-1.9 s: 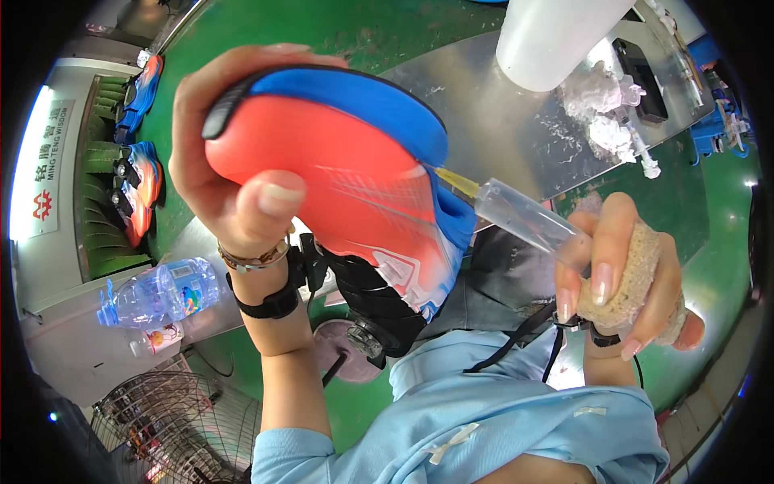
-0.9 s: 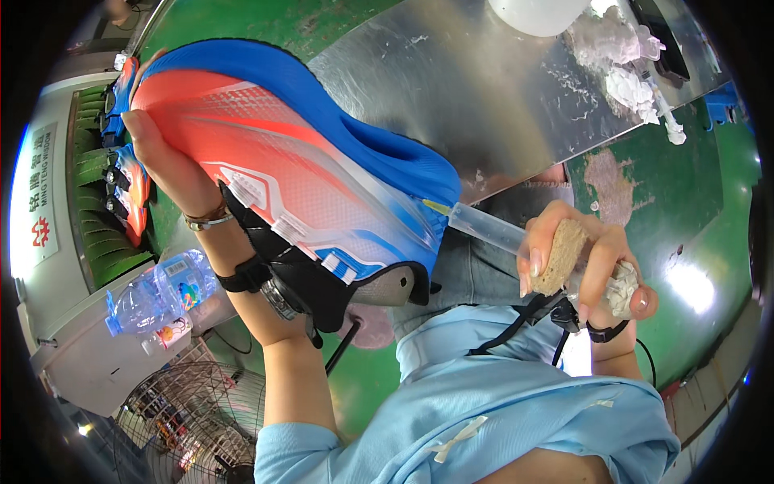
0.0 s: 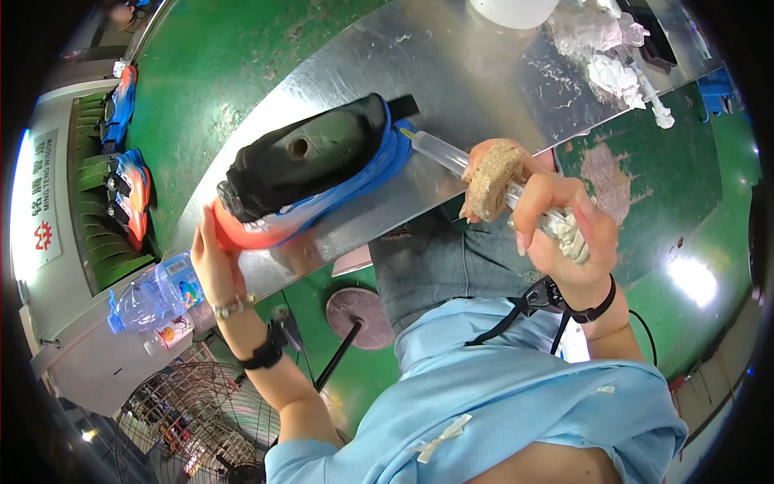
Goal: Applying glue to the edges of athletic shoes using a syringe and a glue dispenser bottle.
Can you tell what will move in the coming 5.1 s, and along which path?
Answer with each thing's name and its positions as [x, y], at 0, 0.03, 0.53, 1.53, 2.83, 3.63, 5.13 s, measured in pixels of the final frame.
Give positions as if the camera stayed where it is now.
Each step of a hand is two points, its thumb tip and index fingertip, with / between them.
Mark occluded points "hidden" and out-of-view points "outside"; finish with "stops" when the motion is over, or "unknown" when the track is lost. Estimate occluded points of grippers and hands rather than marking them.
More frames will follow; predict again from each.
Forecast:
glue syringe with yellow tip: [443, 152] [440, 153] [430, 180] [505, 284] [584, 215] [545, 236] [638, 70]
tan sponge block: [493, 180] [493, 180] [478, 205] [574, 338] [622, 344] [576, 351] [656, 117]
orange and blue athletic shoe: [314, 173] [313, 177] [358, 219] [355, 226] [354, 132] [361, 90] [131, 134]
left hand: [201, 204]/[219, 199] [207, 220]/[224, 215] [355, 319]/[357, 282] [403, 309]/[444, 241] [406, 112]/[465, 84] [380, 98]/[435, 91] outside
right hand: [575, 202]/[528, 238] [575, 199]/[525, 235] [574, 218]/[520, 259] [656, 425]/[572, 426] outside/[576, 441] [576, 455]/[550, 409] [685, 185]/[633, 173]

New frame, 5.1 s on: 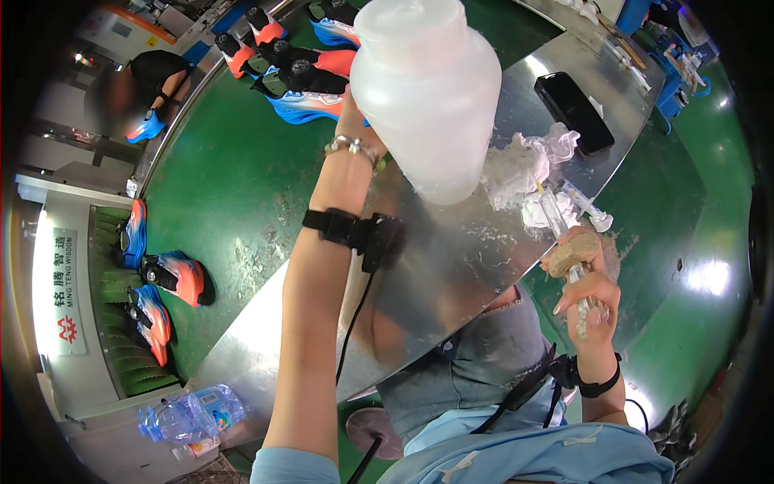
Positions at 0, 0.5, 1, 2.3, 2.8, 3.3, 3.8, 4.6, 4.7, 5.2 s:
glue syringe with yellow tip: [554, 215] [559, 222] [549, 225] [453, 396] [405, 353] [383, 361] [410, 360] [376, 329] [374, 331] [382, 357]
tan sponge block: [573, 253] [578, 253] [555, 240] [543, 472] [481, 392] [436, 377] [453, 372] [411, 344] [408, 345] [418, 370]
orange and blue athletic shoe: [317, 63] [274, 243] [318, 405] [210, 457] [219, 397] [275, 348] [296, 329] [305, 324] [311, 337] [338, 358]
left hand: [373, 83]/[396, 94] [259, 308]/[283, 290] [276, 457]/[261, 434] [300, 463]/[230, 339] [200, 374]/[186, 277] [170, 305]/[171, 257] [178, 275]/[171, 257] [230, 364]/[243, 363] [254, 392]/[269, 391] [354, 430]/[360, 405]
right hand: [595, 312]/[560, 304] [602, 316]/[564, 300] [581, 265]/[550, 267] outside [562, 422]/[495, 442] [507, 393]/[465, 420] [517, 379]/[482, 408] [464, 350]/[443, 378] [464, 351]/[444, 379] [479, 367]/[452, 395]

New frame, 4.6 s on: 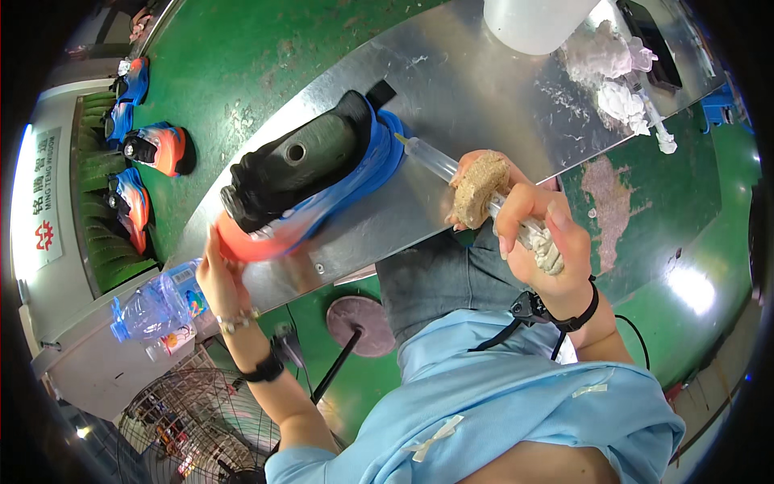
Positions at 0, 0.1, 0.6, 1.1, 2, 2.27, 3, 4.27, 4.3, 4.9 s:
glue syringe with yellow tip: [433, 160] [426, 163] [428, 207] [444, 271] [585, 267] [590, 255] [574, 228] [629, 106] [630, 105] [637, 121]
tan sponge block: [479, 189] [472, 192] [475, 233] [496, 298] [638, 341] [635, 336] [600, 323] [649, 136] [650, 138] [660, 163]
orange and blue athletic shoe: [310, 175] [316, 191] [352, 212] [351, 223] [394, 201] [401, 190] [390, 149] [164, 120] stops
left hand: [209, 230]/[226, 228] [235, 265]/[253, 264] [354, 318]/[362, 287] [367, 319]/[386, 276] [454, 237]/[485, 162] [462, 214]/[496, 146] [471, 118]/[499, 113] [251, 26]/[278, 16] [274, 4]/outside outside
right hand: [562, 206]/[507, 250] [558, 208]/[507, 252] [565, 240]/[513, 277] [590, 314]/[524, 356] [699, 408]/[618, 423] [674, 426]/[618, 420] [621, 431]/[572, 400] [692, 178]/[668, 181] [693, 181]/[669, 183] [700, 226]/[658, 220]

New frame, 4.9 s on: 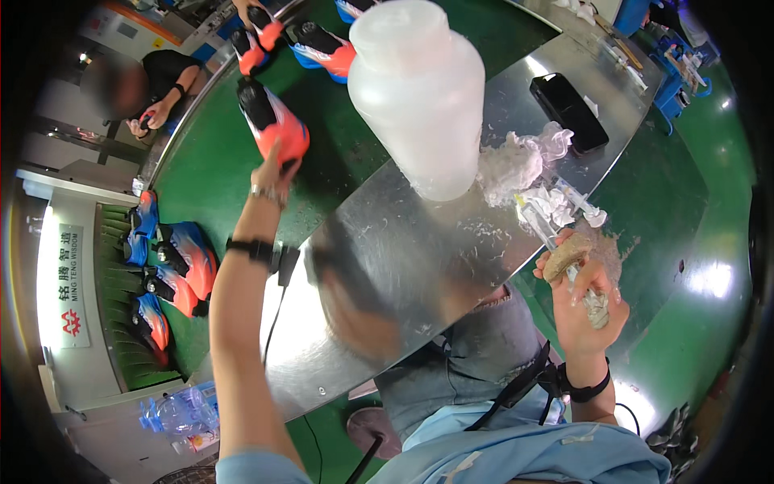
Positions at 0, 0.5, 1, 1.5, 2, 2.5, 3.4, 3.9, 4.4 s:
glue syringe with yellow tip: [541, 227] [534, 210] [501, 294] [468, 393] [455, 359] [405, 336] [441, 360] [425, 344] [400, 335]
tan sponge block: [570, 254] [545, 223] [547, 346] [559, 458] [539, 408] [471, 360] [484, 370] [455, 363] [432, 352]
orange and blue athletic shoe: [272, 121] [330, 382] [305, 428] [290, 446] [287, 399] [308, 342] [324, 328] [327, 303] [344, 346]
left hand: [275, 139]/[280, 145] [299, 434]/[307, 416] [283, 413]/[232, 334] [370, 450]/[281, 325] [299, 404]/[247, 272] [224, 298]/[220, 254] [202, 253]/[217, 249] [227, 284]/[238, 281] [309, 410]/[321, 405]
right hand: [622, 290]/[578, 302] [558, 266]/[539, 257] [580, 422]/[538, 382] outside [580, 471]/[544, 456] [550, 378]/[489, 407] [554, 354]/[509, 404] [516, 365]/[477, 396] [503, 358]/[462, 388]

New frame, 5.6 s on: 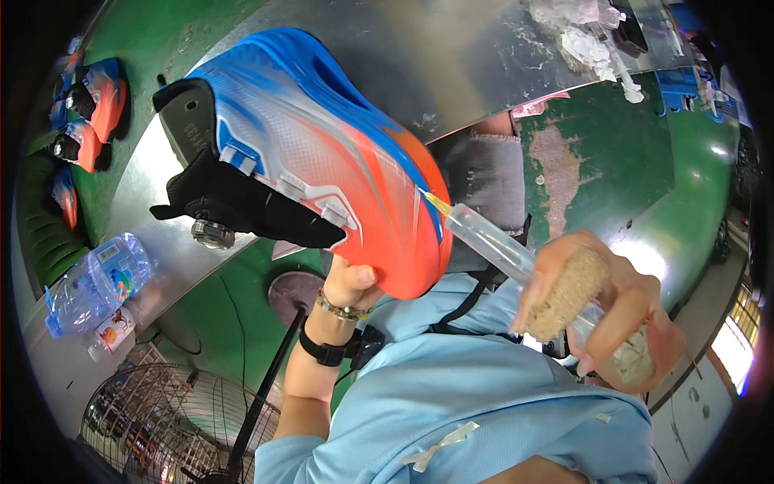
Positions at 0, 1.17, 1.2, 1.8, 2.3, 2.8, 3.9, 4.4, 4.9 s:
glue syringe with yellow tip: [491, 243] [597, 212] [598, 209] [584, 167] [555, 156] [631, 120] [637, 51] [607, 35] [641, 49]
tan sponge block: [565, 294] [655, 296] [656, 295] [630, 292] [582, 263] [645, 211] [641, 75] [613, 57] [690, 125]
orange and blue athletic shoe: [308, 163] [364, 101] [364, 100] [363, 26] [365, 1] outside [103, 82] stops
orange and blue athletic shoe: hidden hidden hidden hidden hidden hidden hidden [250, 194] [206, 172]
left hand: [357, 287]/[390, 216] [428, 151]/[451, 82] [430, 149]/[451, 78] [439, 31]/[461, 30] [443, 1]/[466, 26] [308, 6]/[364, 13] unknown
right hand: [676, 302]/[583, 375] [699, 372]/[638, 385] [696, 376]/[637, 386] [659, 408]/[602, 384] [598, 364]/[566, 324] [647, 318]/[612, 259] [666, 125]/[633, 116] [619, 107]/[603, 101] [748, 215]/[703, 212]

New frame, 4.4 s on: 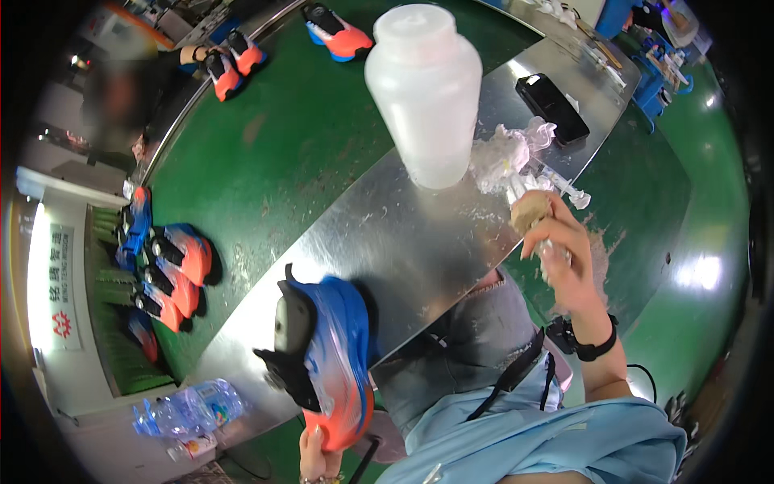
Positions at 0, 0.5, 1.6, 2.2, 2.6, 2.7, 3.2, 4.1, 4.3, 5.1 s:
glue syringe with yellow tip: [522, 194] [511, 240] [460, 316] [415, 324] [429, 342] [432, 342] [440, 331] [399, 309] [403, 319] [454, 370]
tan sponge block: [531, 209] [559, 269] [541, 343] [475, 333] [478, 350] [481, 350] [481, 342] [432, 321] [438, 330] [494, 384]
orange and blue athletic shoe: [324, 357] [311, 364] [290, 328] [306, 309] [311, 314] [311, 316] [318, 319] [338, 332] [363, 345] [371, 342]
left hand: [310, 425]/[313, 408] [273, 369]/[225, 322] [286, 352]/[217, 240] [233, 299]/[197, 237] [214, 282]/[185, 235] [210, 274]/[184, 234] [206, 253]/[189, 238] [297, 400]/[309, 389] [376, 422]/[371, 381] [407, 415]/[418, 363]
right hand: [541, 252]/[533, 249] [638, 292]/[588, 318] [631, 325]/[556, 379] [536, 309]/[505, 372] [542, 329]/[505, 384] [542, 332]/[506, 384] [537, 329]/[505, 375] [492, 316]/[446, 337] [499, 326]/[456, 346] [556, 390]/[515, 391]

